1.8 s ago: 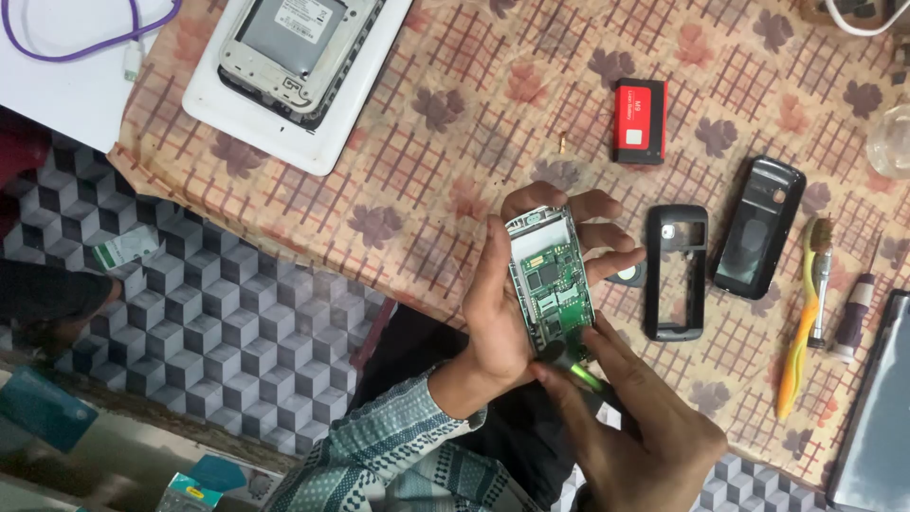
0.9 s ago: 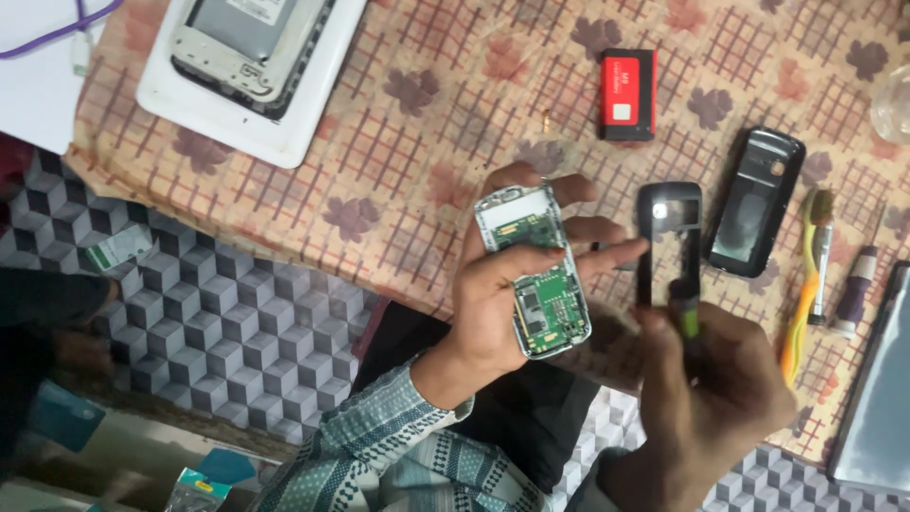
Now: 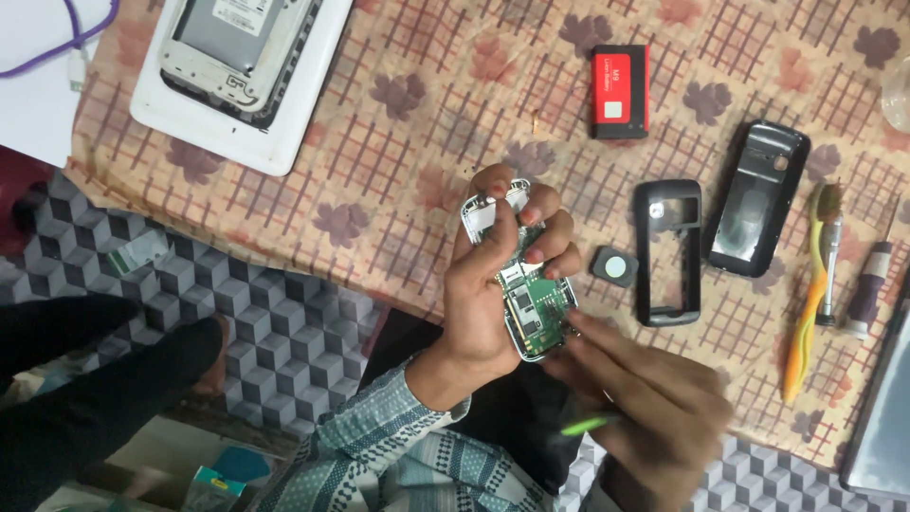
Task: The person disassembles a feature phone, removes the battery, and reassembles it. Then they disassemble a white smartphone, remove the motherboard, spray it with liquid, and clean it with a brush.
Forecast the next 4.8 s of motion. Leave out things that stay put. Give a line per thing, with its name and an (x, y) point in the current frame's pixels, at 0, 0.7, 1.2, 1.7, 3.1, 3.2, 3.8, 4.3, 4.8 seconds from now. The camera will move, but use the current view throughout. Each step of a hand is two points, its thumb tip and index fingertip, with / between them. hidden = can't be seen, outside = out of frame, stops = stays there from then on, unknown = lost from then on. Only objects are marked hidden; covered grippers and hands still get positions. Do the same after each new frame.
feature phone with exposed green circuit board: (522, 270) (626, 257) (628, 268) (559, 273) (542, 281) (541, 280) (535, 279) stops
green and black screwdriver: (586, 425) (753, 360) (753, 354) (571, 405) (716, 416) (702, 426) (747, 295) (690, 333) (676, 317)
small black speaker with round silver center: (614, 266) (614, 266) (614, 266) (614, 266) (680, 308) (660, 322) (721, 235) (622, 255) (622, 255)
black phone housing frame with cutouts: (668, 252) (668, 252) (668, 252) (668, 252) (668, 252) (668, 252) (668, 252) (668, 252) (674, 228)
black phone back cover: (758, 198) (758, 198) (758, 198) (758, 198) (758, 198) (758, 198) (758, 198) (816, 232) (821, 271)
left hand: (496, 206)/(506, 202) (597, 256)/(569, 166) (592, 263)/(574, 187) (518, 227)/(577, 159) (563, 254)/(591, 176) (557, 251)/(585, 170) (526, 295)/(566, 182) (531, 279)/(540, 182) (539, 273)/(546, 178)
right hand: (554, 369)/(576, 334) (668, 337)/(695, 273) (682, 334)/(663, 321) (579, 338)/(581, 317) (675, 318)/(707, 312) (656, 323)/(690, 321) (735, 266)/(741, 246) (650, 308)/(722, 278) (664, 310)/(713, 269)

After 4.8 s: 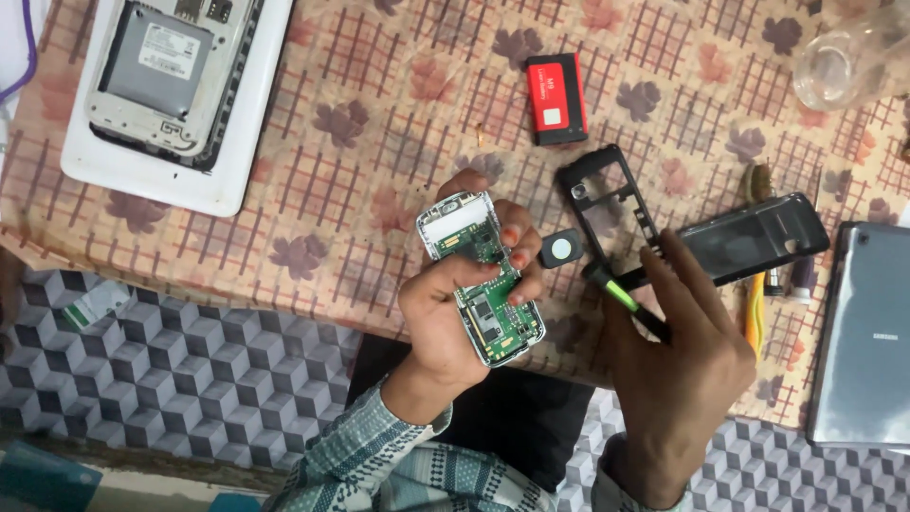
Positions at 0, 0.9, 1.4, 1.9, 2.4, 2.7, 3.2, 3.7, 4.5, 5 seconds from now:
feature phone with exposed green circuit board: (481, 280) (487, 283) (485, 278) (491, 279) (502, 280) (493, 276) (493, 264) (482, 263) (493, 271) (499, 270)
green and black screwdriver: (624, 299) (581, 284) (712, 292) (687, 316) (581, 340) (626, 238) (588, 353) (526, 315) (509, 304) (514, 295)
small black speaker with round silver center: (560, 249) (567, 250) (623, 273) (575, 279) (493, 239) (491, 235) (485, 225) (488, 237) stops
black phone housing frame with cutouts: (611, 213) (613, 207) (613, 207) (613, 207) (613, 207) (614, 206) (556, 269) (515, 275) (501, 271) (505, 269)
left hand: (486, 273)/(482, 179) (491, 278)/(486, 189) (491, 275)/(486, 181) (494, 243)/(506, 178) (468, 205)/(531, 189) (492, 254)/(519, 169) (423, 205)/(516, 176) (421, 195)/(527, 181) (419, 196)/(554, 180) (431, 196)/(548, 201)
right hand: (614, 293)/(651, 249) (562, 284)/(584, 234) (655, 260)/(661, 243) (621, 255)/(637, 246) (546, 258)/(574, 232) (601, 251)/(655, 198) (540, 334)/(586, 281) (486, 308)/(546, 268) (478, 305)/(526, 255) (485, 294)/(532, 250)

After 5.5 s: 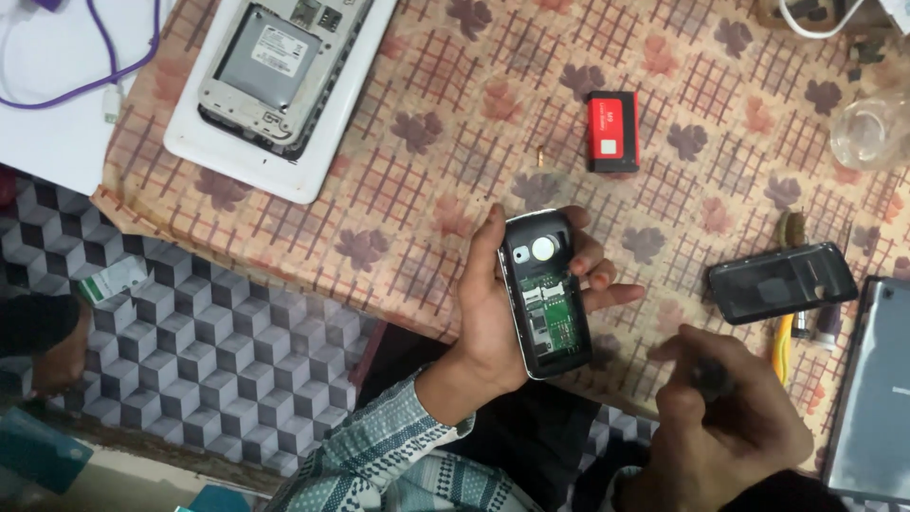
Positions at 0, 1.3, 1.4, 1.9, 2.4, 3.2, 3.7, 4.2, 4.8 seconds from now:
feature phone with exposed green circuit board: (546, 294) (557, 306) (558, 310) (582, 306) (548, 302) (551, 310) (553, 313) (556, 309) (564, 318)
green and black screwdriver: (708, 380) (580, 335) (588, 334) (605, 394) (579, 418) (708, 338) (610, 413) (629, 414) (612, 339)
small black speaker with round silver center: (543, 249) (558, 256) (557, 256) (552, 258) (546, 260) (552, 269) (557, 274) (564, 269) (569, 276)
black phone housing frame with cutouts: (547, 294) (559, 305) (561, 309) (589, 302) (553, 304) (682, 255) (668, 249) stops
left hand: (493, 203)/(583, 235) (512, 218)/(573, 228) (513, 220)/(557, 247) (520, 238)/(556, 229) (489, 237)/(560, 215) (556, 287)/(593, 203) (552, 334)/(595, 210) (562, 320)/(595, 218) (575, 327)/(615, 225)
right hand: (660, 374)/(677, 337) (581, 304)/(578, 270) (592, 287)/(609, 260) (581, 346)/(623, 317) (542, 374)/(594, 329) (678, 311)/(712, 304) (569, 380)/(591, 338) (586, 360)/(613, 326) (602, 332)/(602, 276)

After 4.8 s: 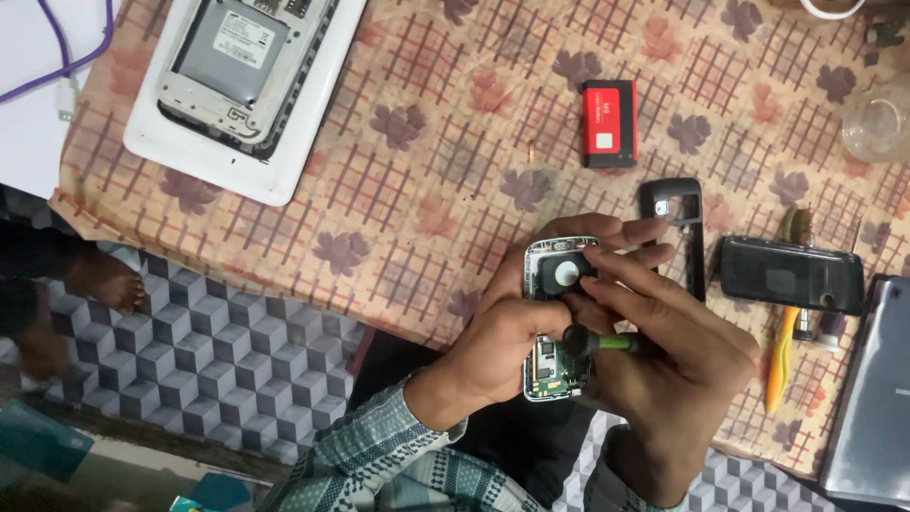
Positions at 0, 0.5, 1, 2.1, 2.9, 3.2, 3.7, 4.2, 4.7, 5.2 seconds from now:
feature phone with exposed green circuit board: (559, 319) (544, 304) (535, 302) (537, 310) (539, 310) (536, 309) (534, 302) (575, 301) (605, 303) (639, 318)
green and black screwdriver: (609, 341) (668, 290) (583, 389) (610, 399) (636, 369) (645, 381) (576, 414) (622, 394) (667, 420) (699, 420)
small black speaker with round silver center: (566, 273) (538, 259) hidden (531, 261) (533, 263) (532, 262) (522, 248) hidden hidden hidden
black phone housing frame with cutouts: (673, 239) (678, 244) (550, 303) (530, 311) (543, 312) (539, 311) (535, 306) (595, 299) (633, 301) (665, 315)
black phone back cover: (791, 274) (816, 284) (783, 287) stops
left hand: (570, 328)/(617, 221) (507, 254)/(571, 193) (464, 226)/(556, 199) (540, 270)/(536, 253) (517, 231)/(543, 227) (508, 237)/(529, 220) (539, 267)/(508, 237) (553, 258)/(555, 230) (595, 288)/(583, 245) (602, 302)/(624, 268)
right hand: (599, 332)/(601, 275) (647, 290)/(713, 250) (536, 360)/(591, 313) (574, 358)/(611, 310) (596, 347)/(589, 322) (597, 356)/(593, 330) (556, 366)/(578, 345) (603, 350)/(642, 323) (658, 353)/(669, 326) (694, 337)/(696, 323)

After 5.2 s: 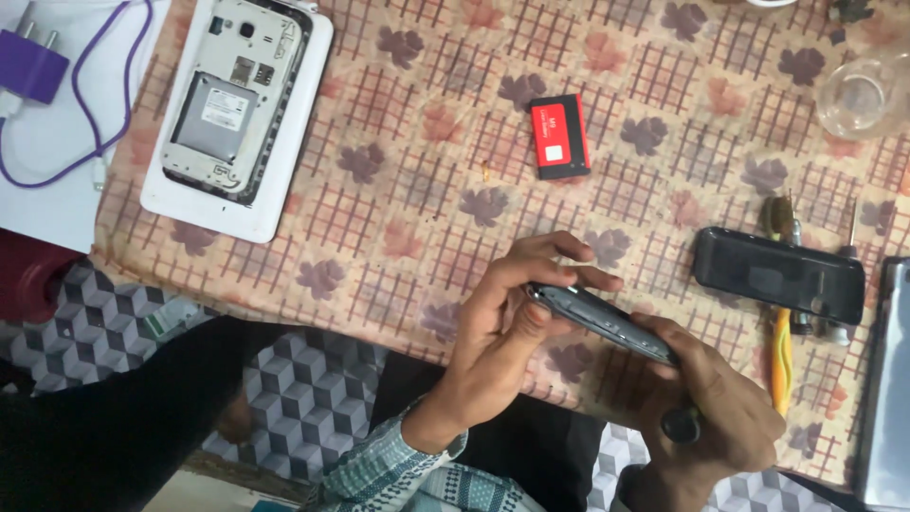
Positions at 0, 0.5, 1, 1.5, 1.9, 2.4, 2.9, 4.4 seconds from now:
feature phone with exposed green circuit board: (600, 321) (596, 327) (551, 324) (584, 326) (612, 348) (614, 353) (643, 357) (701, 397)
green and black screwdriver: (682, 422) (673, 436) (626, 409) (704, 409) (750, 434) (727, 451) (786, 437) (777, 480)
black phone housing frame with cutouts: (601, 317) (598, 323) (551, 324) (584, 330) (611, 351) (613, 355) (643, 357) (701, 400)
left hand: (541, 310)/(572, 275) (538, 306)/(560, 289) (525, 332)/(529, 231) (566, 333)/(564, 285) (590, 340)/(576, 309) (606, 355)/(585, 324) (614, 349)/(601, 307) (655, 417)/(657, 349)
right hand: (669, 337)/(673, 322) (671, 355)/(679, 336) (561, 403)/(610, 310) (645, 371)/(645, 340) (669, 389)/(655, 361) (669, 396)/(658, 360) (708, 376)/(720, 361) (761, 430)/(750, 392)

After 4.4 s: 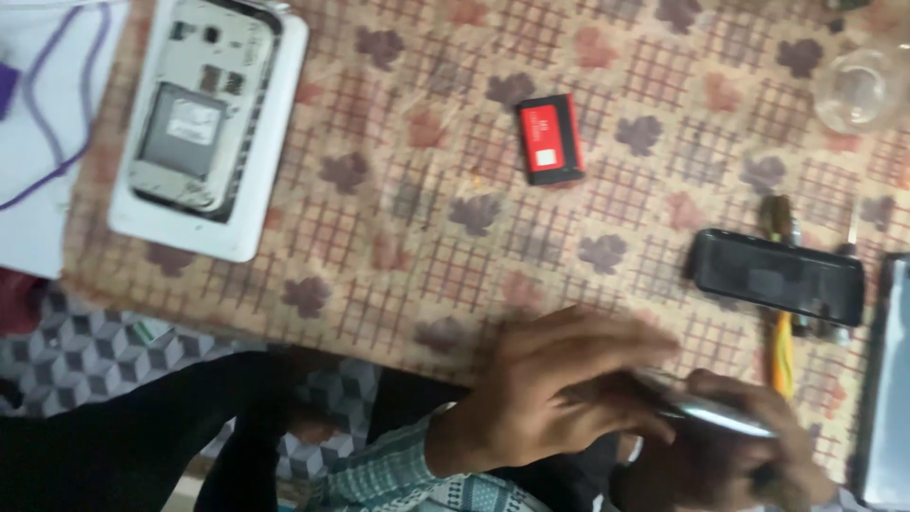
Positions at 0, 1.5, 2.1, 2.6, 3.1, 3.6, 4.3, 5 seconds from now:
feature phone with exposed green circuit board: (697, 404) (669, 288) (575, 316) (529, 300) (518, 293) (517, 303) (518, 304) (527, 320)
green and black screwdriver: (775, 484) (705, 419) (665, 419) (827, 476) (750, 346) (604, 168) (769, 323) (704, 344)
small black speaker with round silver center: hidden (691, 263) (578, 274) (538, 256) (520, 244) (523, 258) (527, 283) (531, 293)
black phone housing frame with cutouts: (697, 407) (669, 288) (575, 316) (529, 300) (518, 293) (517, 303) (518, 304) (527, 320)
red and black phone battery: (549, 139) (549, 139) (549, 139) (549, 139) (549, 139) (549, 139) (679, 327) (632, 334)
left hand: (650, 430)/(651, 360) (631, 344)/(621, 319) (536, 269)/(612, 265) (485, 245)/(566, 284) (473, 254)/(542, 192) (464, 248)/(558, 202) (587, 373)/(558, 219) (584, 329)/(570, 243)
right hand: (758, 434)/(746, 392) (656, 359)/(654, 337) (627, 371)/(609, 342) (805, 415)/(713, 390) (727, 297)/(762, 255) (590, 185)/(595, 86) (706, 322)/(674, 257) (646, 356)/(609, 303)

